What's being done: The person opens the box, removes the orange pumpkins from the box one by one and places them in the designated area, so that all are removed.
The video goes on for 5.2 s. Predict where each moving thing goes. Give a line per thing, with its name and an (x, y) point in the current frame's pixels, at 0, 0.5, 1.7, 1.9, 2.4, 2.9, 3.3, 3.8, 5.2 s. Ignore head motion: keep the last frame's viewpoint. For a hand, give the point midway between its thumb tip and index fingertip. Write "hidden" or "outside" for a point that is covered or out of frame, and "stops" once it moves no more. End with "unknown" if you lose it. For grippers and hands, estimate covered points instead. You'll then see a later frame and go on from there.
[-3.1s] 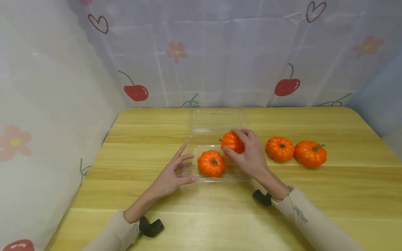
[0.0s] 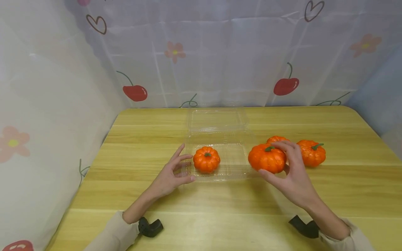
orange toy pumpkin: (267, 159) (273, 161) (286, 165) (288, 166) (289, 169) (288, 171) stops
right hand: (266, 158) (273, 159) (282, 164) (285, 164) (287, 168) (287, 170) (286, 172) (286, 173) (272, 172)

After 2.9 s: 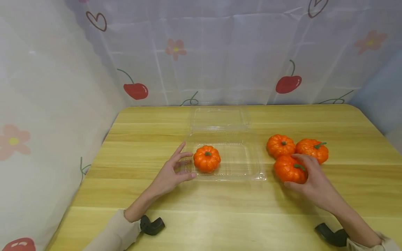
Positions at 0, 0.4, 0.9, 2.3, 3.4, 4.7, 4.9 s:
right hand: (289, 169) (288, 171) (288, 172) (273, 171) (205, 156) stops

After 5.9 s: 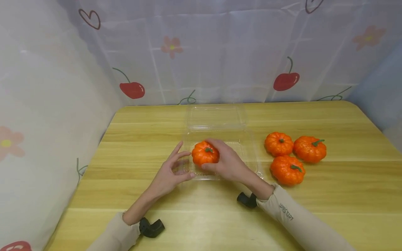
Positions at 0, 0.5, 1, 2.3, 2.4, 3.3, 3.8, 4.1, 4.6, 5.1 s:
orange toy pumpkin: (205, 155) (207, 152) (212, 156) (239, 155) (239, 156) (250, 161) (269, 163) (278, 164) (292, 164) (305, 165)
right hand: (204, 153) (205, 151) (210, 155) (238, 154) (238, 155) (251, 160) (269, 162) (279, 162) (295, 161) (309, 161)

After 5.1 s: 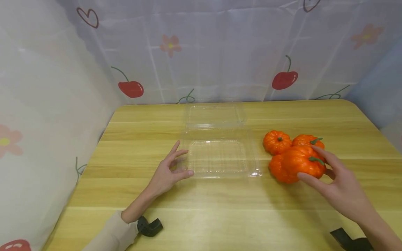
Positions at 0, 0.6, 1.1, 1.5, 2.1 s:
orange toy pumpkin: (303, 163) (321, 162) (322, 166) (323, 172) (320, 173)
right hand: (307, 159) (324, 157) (324, 162) (324, 167) (320, 169)

